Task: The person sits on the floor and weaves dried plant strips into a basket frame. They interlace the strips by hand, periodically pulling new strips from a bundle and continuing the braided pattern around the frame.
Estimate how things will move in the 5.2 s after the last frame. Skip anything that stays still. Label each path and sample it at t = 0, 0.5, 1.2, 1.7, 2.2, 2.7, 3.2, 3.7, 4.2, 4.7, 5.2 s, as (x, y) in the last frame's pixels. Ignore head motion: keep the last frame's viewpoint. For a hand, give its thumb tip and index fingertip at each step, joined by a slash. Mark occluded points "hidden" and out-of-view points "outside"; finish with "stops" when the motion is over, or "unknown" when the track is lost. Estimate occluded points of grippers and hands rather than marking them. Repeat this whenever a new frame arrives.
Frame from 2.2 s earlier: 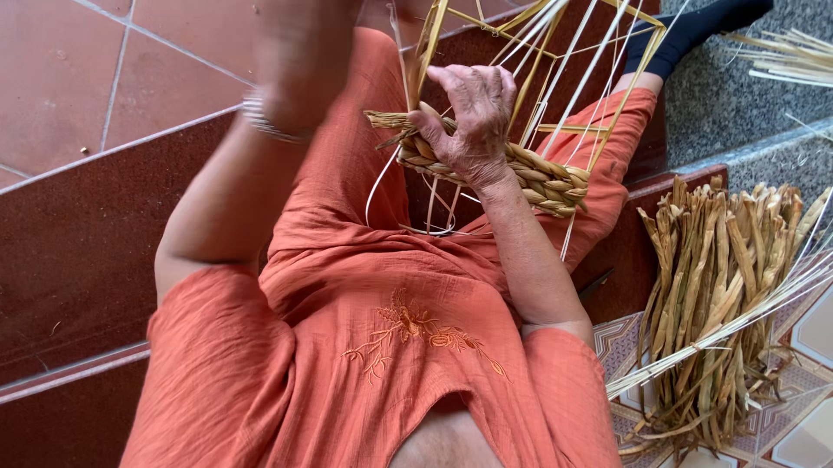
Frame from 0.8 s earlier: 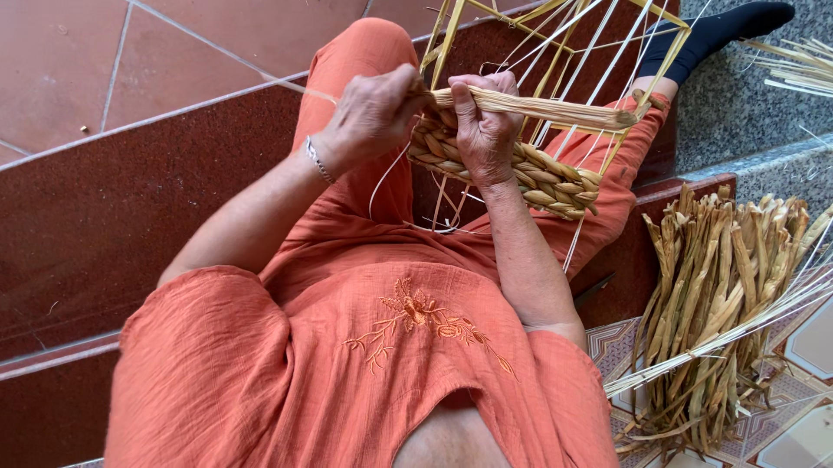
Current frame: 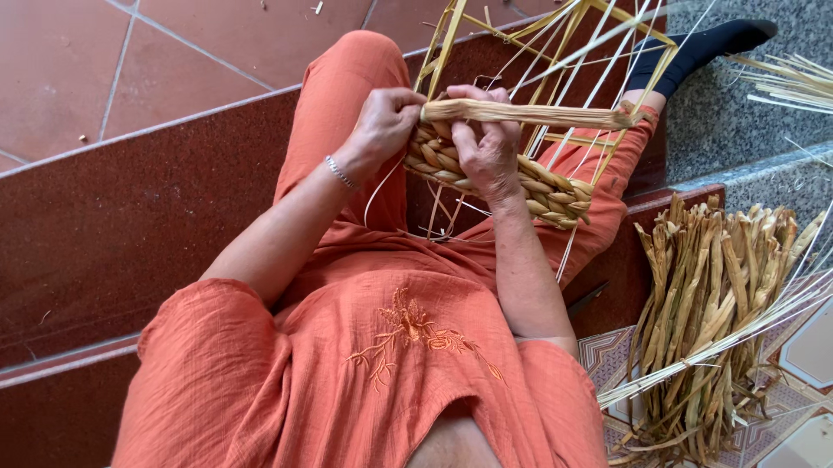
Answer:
partly woven basket frame: (527, 135) (529, 134) (527, 134) (531, 134) (501, 129) (477, 130) (493, 127) (491, 128) (500, 138) (521, 142) (523, 144)
thick dried plant strip: (547, 114) (534, 107) (535, 76) (551, 76) (497, 65) (515, 116) (522, 73) (521, 61) (480, 62) (546, 96) (544, 128)
long tapered dried plant strip: hidden hidden hidden hidden hidden hidden hidden (625, 282) (599, 279) (540, 225) (551, 227)
left hand: (421, 107)/(429, 104) (431, 109)/(430, 81) (436, 105)/(441, 77) (433, 100)/(443, 82) (421, 110)/(436, 81) (412, 129)/(413, 120) (424, 116)/(428, 105) (420, 113)/(425, 103) (425, 104)/(431, 78) (418, 117)/(429, 99) (422, 136)/(434, 126)
right hand: (456, 116)/(453, 93) (463, 93)/(469, 73) (433, 119)/(449, 109) (448, 129)/(455, 127) (504, 147)/(531, 102) (600, 168)/(608, 162) (637, 248)/(642, 251) (631, 243)/(642, 242) (540, 179)/(547, 175) (445, 123)/(453, 115) (445, 130)/(448, 120)

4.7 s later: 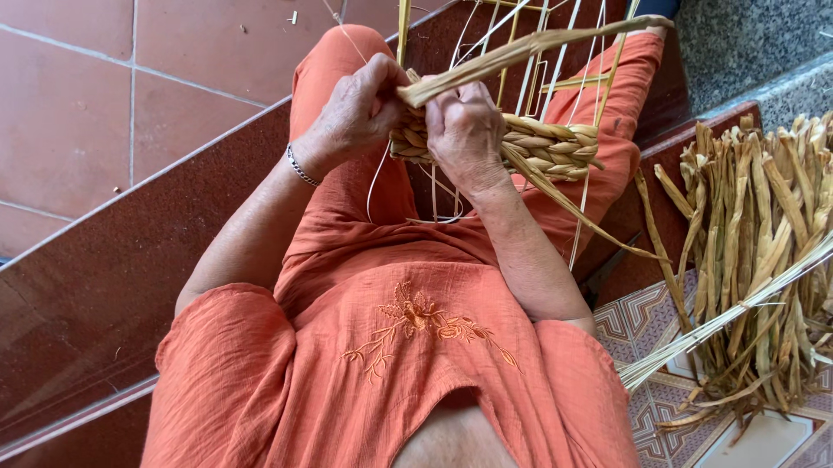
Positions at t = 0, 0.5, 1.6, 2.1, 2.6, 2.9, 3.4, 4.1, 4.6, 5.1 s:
thick dried plant strip: (521, 49) (526, 83) (513, 21) outside (632, 23) (617, 111) (593, 113) (576, 137) (522, 122) hidden
long tapered dried plant strip: (547, 189) (554, 186) (555, 185) (514, 167) (529, 178) (534, 174) (494, 147) (504, 157) (516, 128) (617, 100)
left hand: (396, 102)/(401, 80) (403, 120)/(411, 106) (425, 68)/(424, 66) (441, 92)/(431, 95) (437, 92)/(428, 98) (434, 77)/(425, 79) (436, 91)/(426, 81) (427, 79)/(418, 36) (439, 77)/(447, 87) (444, 114)/(443, 102)
right hand: (427, 103)/(434, 93) (425, 109)/(426, 98) (462, 72)/(460, 56) (547, 23)/outside outside (674, 111)/(673, 120) (486, 90)/(510, 90) (456, 143)/(482, 120) (500, 122)/(504, 115) (497, 79)/(522, 76)

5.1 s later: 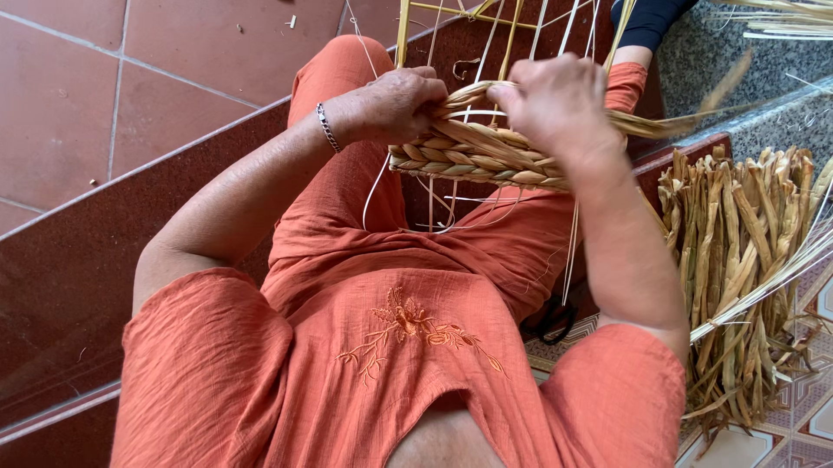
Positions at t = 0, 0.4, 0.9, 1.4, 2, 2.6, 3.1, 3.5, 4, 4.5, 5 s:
partly woven basket frame: (495, 110) (495, 110) (487, 111) (483, 107) stops
long tapered dried plant strip: (605, 120) (592, 127) (575, 173) (591, 139) (560, 148) (572, 152) (558, 160) (554, 157) (565, 55) (484, 36) (515, 46)
left hand: (438, 124)/(438, 112) (442, 115)/(438, 95) (435, 86)/(433, 64) (446, 85)/(450, 93) (464, 137)/(442, 119) (440, 110)/(437, 105) (443, 65)/(446, 46) (449, 85)/(458, 36) (471, 106)/(468, 107) (460, 100)/(461, 102) (487, 79)/(462, 75)
right hand: (492, 93)/(516, 92) (474, 109)/(491, 99) (477, 127)/(490, 142) (514, 158)/(519, 159) (524, 89)/(541, 95) (467, 104)/(501, 96) (488, 164)/(507, 135) (511, 171)/(519, 145) (637, 34)/(656, 3) (494, 81)/(483, 64) (521, 81)/(520, 86)

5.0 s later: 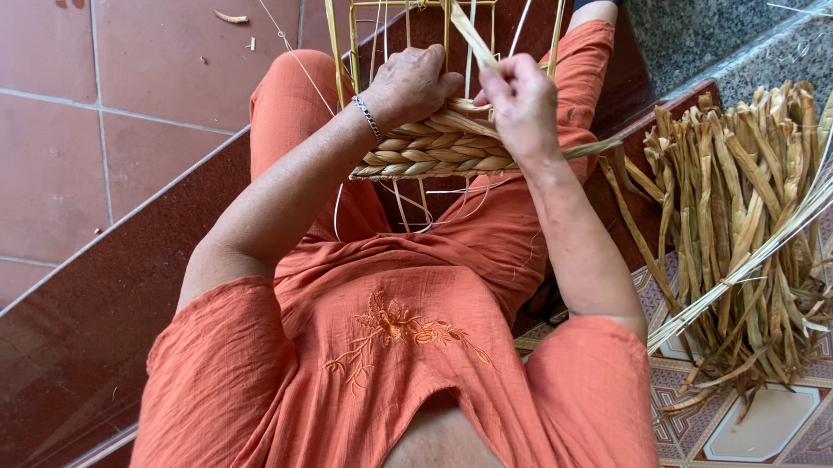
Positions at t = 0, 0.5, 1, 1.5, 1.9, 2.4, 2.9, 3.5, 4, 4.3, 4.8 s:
long tapered dried plant strip: (475, 39) (485, 66) (535, 48) (535, 75) (529, 93) (600, 181) (583, 186) (549, 149) (545, 162) (567, 172) (560, 201)
left hand: (455, 76)/(432, 76) (457, 72)/(436, 75) (343, 118)/(329, 115) (346, 101)/(340, 87) (348, 102)/(343, 88) (362, 94)/(346, 79) (475, 97)/(471, 100) (465, 127)/(479, 123) (469, 105)/(469, 105) (470, 132)/(460, 120) (475, 114)/(485, 57)
right hand: (487, 72)/(488, 77) (499, 109)/(491, 100) (562, 104)/(570, 101) (561, 157)/(562, 150) (570, 138)/(553, 121) (640, 211)/(624, 199) (542, 193)/(550, 194) (567, 66)/(586, 67) (576, 142)/(593, 149) (507, 129)/(529, 133) (516, 171)/(530, 164)

